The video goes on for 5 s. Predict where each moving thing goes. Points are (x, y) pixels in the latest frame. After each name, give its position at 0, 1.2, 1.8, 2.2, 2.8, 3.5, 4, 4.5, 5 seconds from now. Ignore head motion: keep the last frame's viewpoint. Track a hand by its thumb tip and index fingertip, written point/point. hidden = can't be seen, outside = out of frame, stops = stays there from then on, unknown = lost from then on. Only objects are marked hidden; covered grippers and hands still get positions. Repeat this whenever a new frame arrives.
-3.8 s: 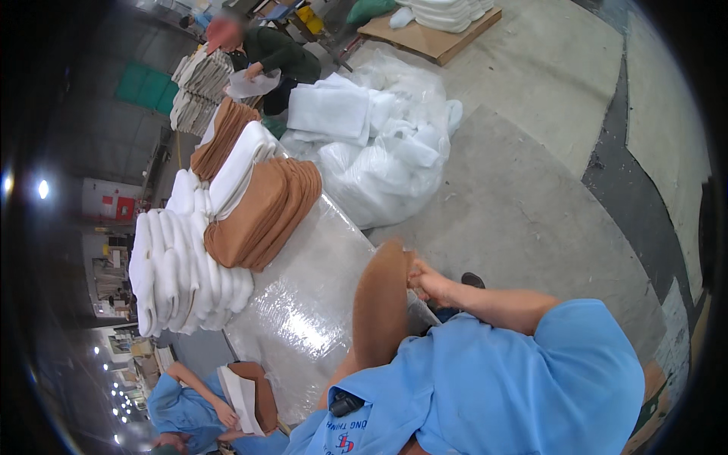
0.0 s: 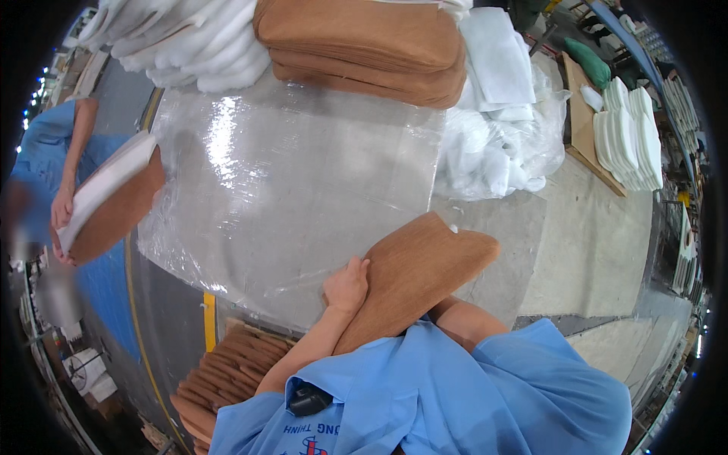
brown fabric-covered padded panel: (407, 276) (388, 272) (397, 301) (402, 296) (451, 350) (435, 420) (446, 411) (446, 399) (419, 409)
left hand: (367, 262)/(357, 269) (360, 262)/(347, 267) (404, 263)/(386, 269) (402, 257)/(385, 267) (456, 278)/(459, 278) outside/(432, 402) (488, 388)/(462, 377) (469, 364)/(453, 354) (424, 433)/(412, 414)

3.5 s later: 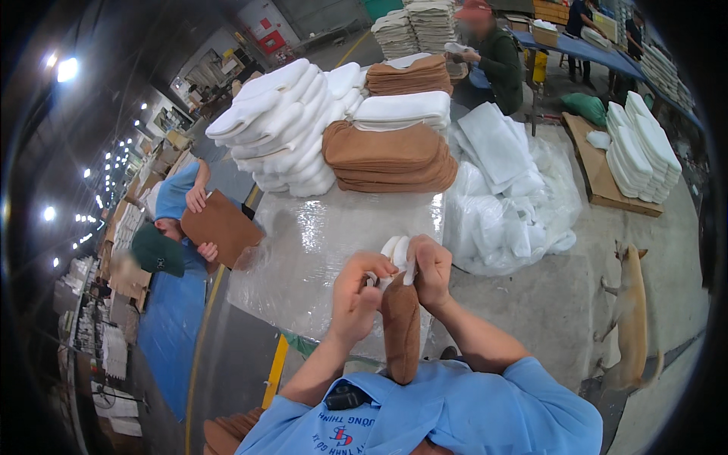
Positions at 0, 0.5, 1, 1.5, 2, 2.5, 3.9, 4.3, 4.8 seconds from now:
brown fabric-covered padded panel: (399, 316) (406, 307) (411, 309) (390, 312) (359, 277) (364, 246) (388, 262) (384, 254) (384, 244)
left hand: (375, 286)/(383, 275) (414, 263)/(409, 274) (405, 257)/(408, 270) (402, 354)/(369, 273) (347, 287)/(333, 270) (300, 181)/(312, 170) (351, 197)/(360, 199) (355, 202)/(362, 203) (339, 177)/(349, 177)
right hand: (423, 243)/(412, 265) (422, 235)/(422, 258) (398, 229)/(410, 252) (409, 294)/(390, 263) (388, 279)/(390, 232) (362, 247)/(382, 223) (364, 188)/(362, 192) (370, 195)/(366, 196) (371, 197)/(368, 200)

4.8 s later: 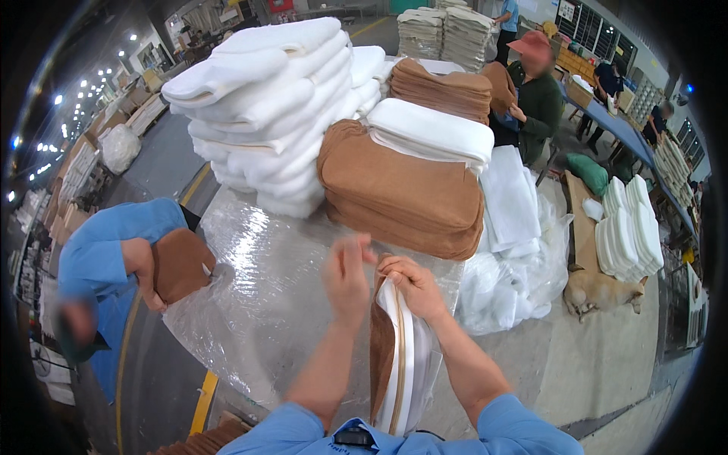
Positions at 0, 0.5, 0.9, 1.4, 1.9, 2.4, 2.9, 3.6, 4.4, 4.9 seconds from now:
brown fabric-covered padded panel: (399, 350) (402, 355) (403, 347) (397, 350) (399, 343) (393, 341) (394, 341) (387, 342) (385, 345) (387, 349)
left hand: (356, 243)/(369, 242) (462, 249)/(464, 276) (360, 220)/(382, 223) (388, 258)/(403, 271) (378, 254)/(385, 252) (374, 224)/(384, 231) (402, 236)/(401, 240) (388, 254)/(393, 265) (376, 228)/(395, 256) (431, 207)/(441, 238)
right hand: (390, 275)/(383, 275) (396, 290)/(391, 292) (397, 293)/(392, 297) (396, 299)/(391, 303) (412, 197)/(381, 202) (396, 230)/(377, 216) (399, 249)/(412, 218) (387, 252)/(397, 224) (379, 271)/(371, 259) (376, 276)/(372, 275)

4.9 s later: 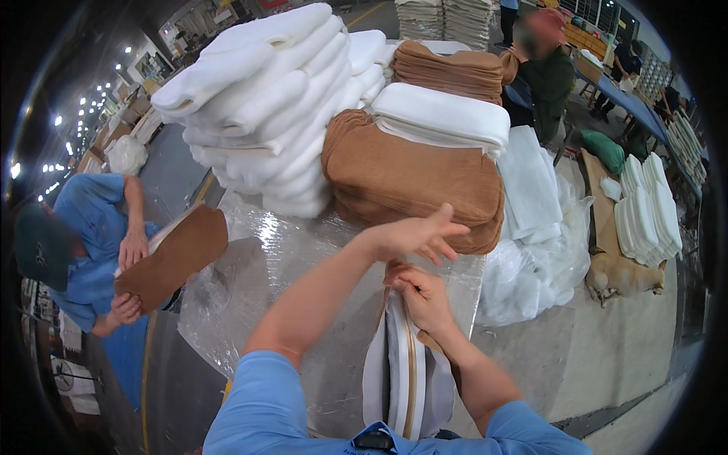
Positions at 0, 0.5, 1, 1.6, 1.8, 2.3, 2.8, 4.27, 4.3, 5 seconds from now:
brown fabric-covered padded panel: (406, 358) (402, 368) (406, 364) (407, 350) (408, 349) (415, 354) (416, 355) (407, 371) (407, 371) (413, 394)
left hand: (450, 202)/(463, 233) (457, 236)/(474, 256) (403, 263)/(418, 254) (412, 275)/(407, 254) (411, 274)/(396, 254) (424, 289)/(400, 255) (428, 293)/(406, 250) (325, 431)/(336, 406) (327, 432)/(336, 406) (337, 425)/(337, 407)
right hand: (393, 281)/(388, 279) (398, 299)/(394, 297) (403, 299)/(398, 298) (455, 205)/(419, 207) (399, 205)/(373, 206) (408, 238)/(391, 222) (415, 250)/(398, 234) (468, 257)/(452, 267) (467, 257)/(452, 267) (505, 363)/(502, 345)

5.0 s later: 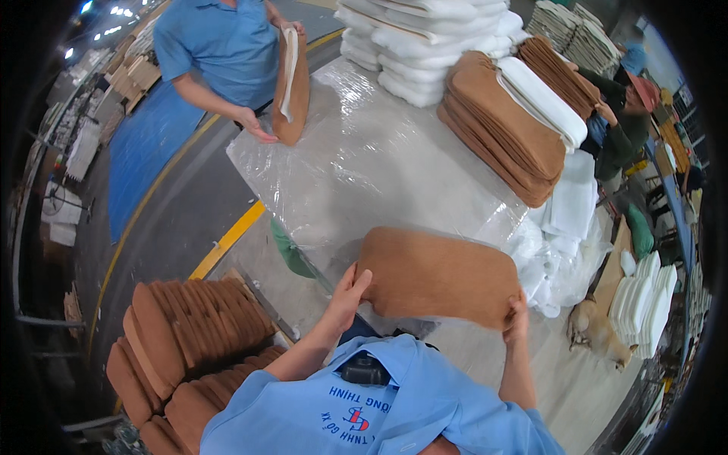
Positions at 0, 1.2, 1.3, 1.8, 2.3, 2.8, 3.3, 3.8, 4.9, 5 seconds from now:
brown fabric-covered padded panel: (439, 276) (438, 272) (430, 279) (417, 283) (405, 315) (410, 317) (404, 321) (407, 308) (418, 304) (411, 294)
left hand: (367, 270)/(367, 259) (321, 212)/(345, 211) (324, 213)/(348, 216) (325, 230)/(345, 234) (366, 255)/(363, 256) (406, 281)/(397, 273) (385, 269)/(375, 268) (314, 259)/(328, 267) (388, 278)/(388, 271) (385, 273)/(385, 266)
right hand: (515, 292)/(514, 281) (526, 324)/(516, 309) (516, 319)/(500, 310) (492, 317)/(474, 312) (461, 314)/(466, 315) (475, 296)/(468, 294) (470, 292)/(466, 293) (412, 338)/(420, 293) (440, 353)/(437, 346) (464, 340)/(459, 343)

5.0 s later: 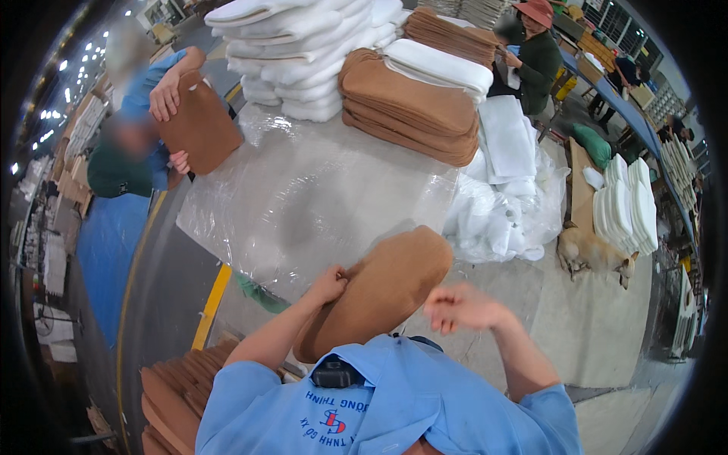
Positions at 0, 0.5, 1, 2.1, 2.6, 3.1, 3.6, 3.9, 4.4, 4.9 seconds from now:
brown fabric-covered padded panel: (378, 290) (370, 300) (377, 291) (378, 310) (383, 316) (382, 313) (386, 323) (386, 327) (380, 301) (366, 283)
left hand: (347, 280)/(345, 274) (337, 276)/(329, 270) (311, 277)/(312, 280) (342, 282)/(337, 283) (344, 275)/(334, 279) (322, 328)/(304, 322) (315, 311)/(307, 324) (309, 311)/(304, 328) (271, 296)/(291, 297) (267, 283)/(284, 277)
right hand: (428, 312)/(427, 316) (380, 255)/(373, 250) (413, 241)/(414, 238) (409, 273)/(414, 271) (408, 258)/(412, 261) (425, 298)/(442, 283) (425, 283)/(441, 296) (422, 285)/(432, 297) (466, 248)/(440, 262) (456, 245)/(433, 252)

